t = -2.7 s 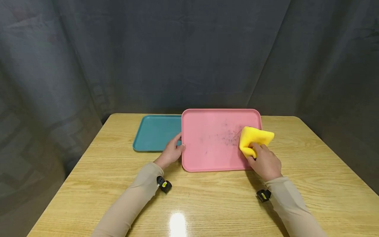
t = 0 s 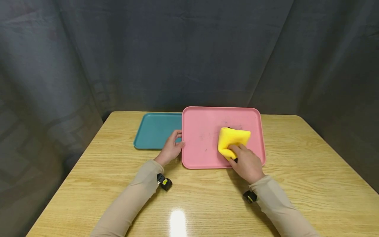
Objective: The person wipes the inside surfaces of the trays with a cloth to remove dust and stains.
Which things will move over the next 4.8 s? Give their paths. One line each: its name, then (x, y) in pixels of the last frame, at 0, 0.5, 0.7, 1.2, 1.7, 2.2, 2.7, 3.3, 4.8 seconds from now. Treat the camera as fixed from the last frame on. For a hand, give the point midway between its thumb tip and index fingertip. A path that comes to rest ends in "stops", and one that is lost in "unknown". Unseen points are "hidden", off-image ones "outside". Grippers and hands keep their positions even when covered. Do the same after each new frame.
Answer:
yellow cloth: (232, 142) (225, 142) (222, 142) (217, 143) (212, 143) (207, 144) (203, 144) (199, 145) (196, 148)
right hand: (231, 155) (224, 156) (222, 156) (216, 157) (212, 158) (207, 159) (204, 160) (200, 161) (197, 164)

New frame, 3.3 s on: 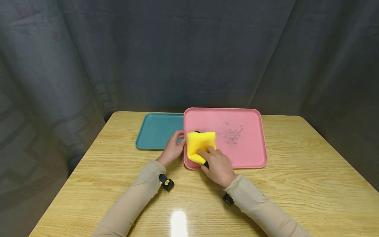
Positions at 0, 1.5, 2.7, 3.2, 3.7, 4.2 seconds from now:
yellow cloth: (200, 145) (197, 149) (198, 154) (200, 154) (206, 154) (213, 154)
right hand: (201, 161) (199, 165) (201, 170) (204, 170) (210, 169) (219, 168)

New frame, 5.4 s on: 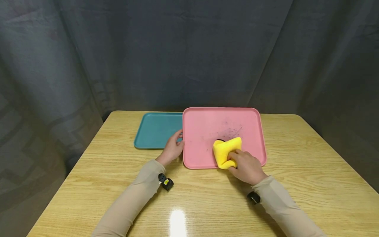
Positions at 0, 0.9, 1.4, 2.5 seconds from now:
yellow cloth: (227, 152) (246, 150) (253, 149) (263, 141)
right hand: (233, 166) (251, 164) (256, 162) (266, 152)

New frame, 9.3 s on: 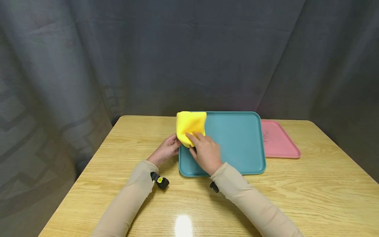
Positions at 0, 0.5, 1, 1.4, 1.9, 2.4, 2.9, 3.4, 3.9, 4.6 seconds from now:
yellow cloth: hidden (190, 127) (193, 127) (195, 127) (199, 127) (202, 127) (204, 126) (208, 126) (210, 126) (214, 126)

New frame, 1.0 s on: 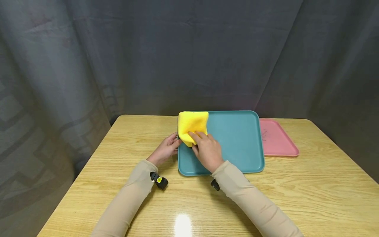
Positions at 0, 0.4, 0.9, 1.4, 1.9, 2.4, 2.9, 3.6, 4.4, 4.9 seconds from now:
yellow cloth: (192, 126) (194, 126) (198, 126) (200, 126) (203, 125) (207, 126) (209, 125) (213, 125) (217, 125) (219, 125)
right hand: (192, 140) (194, 139) (198, 138) (201, 138) (203, 138) (206, 138) (209, 137) (213, 137) (217, 137) (219, 137)

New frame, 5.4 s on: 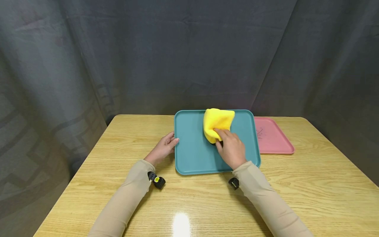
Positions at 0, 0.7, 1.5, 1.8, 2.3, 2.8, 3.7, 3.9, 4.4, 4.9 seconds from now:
yellow cloth: (217, 124) (221, 123) (225, 123) (226, 123) (230, 123) (233, 123) (240, 122) (241, 122) (244, 123) (246, 124)
right hand: (217, 135) (221, 135) (224, 134) (226, 134) (229, 134) (233, 134) (240, 133) (242, 133) (245, 134) (247, 134)

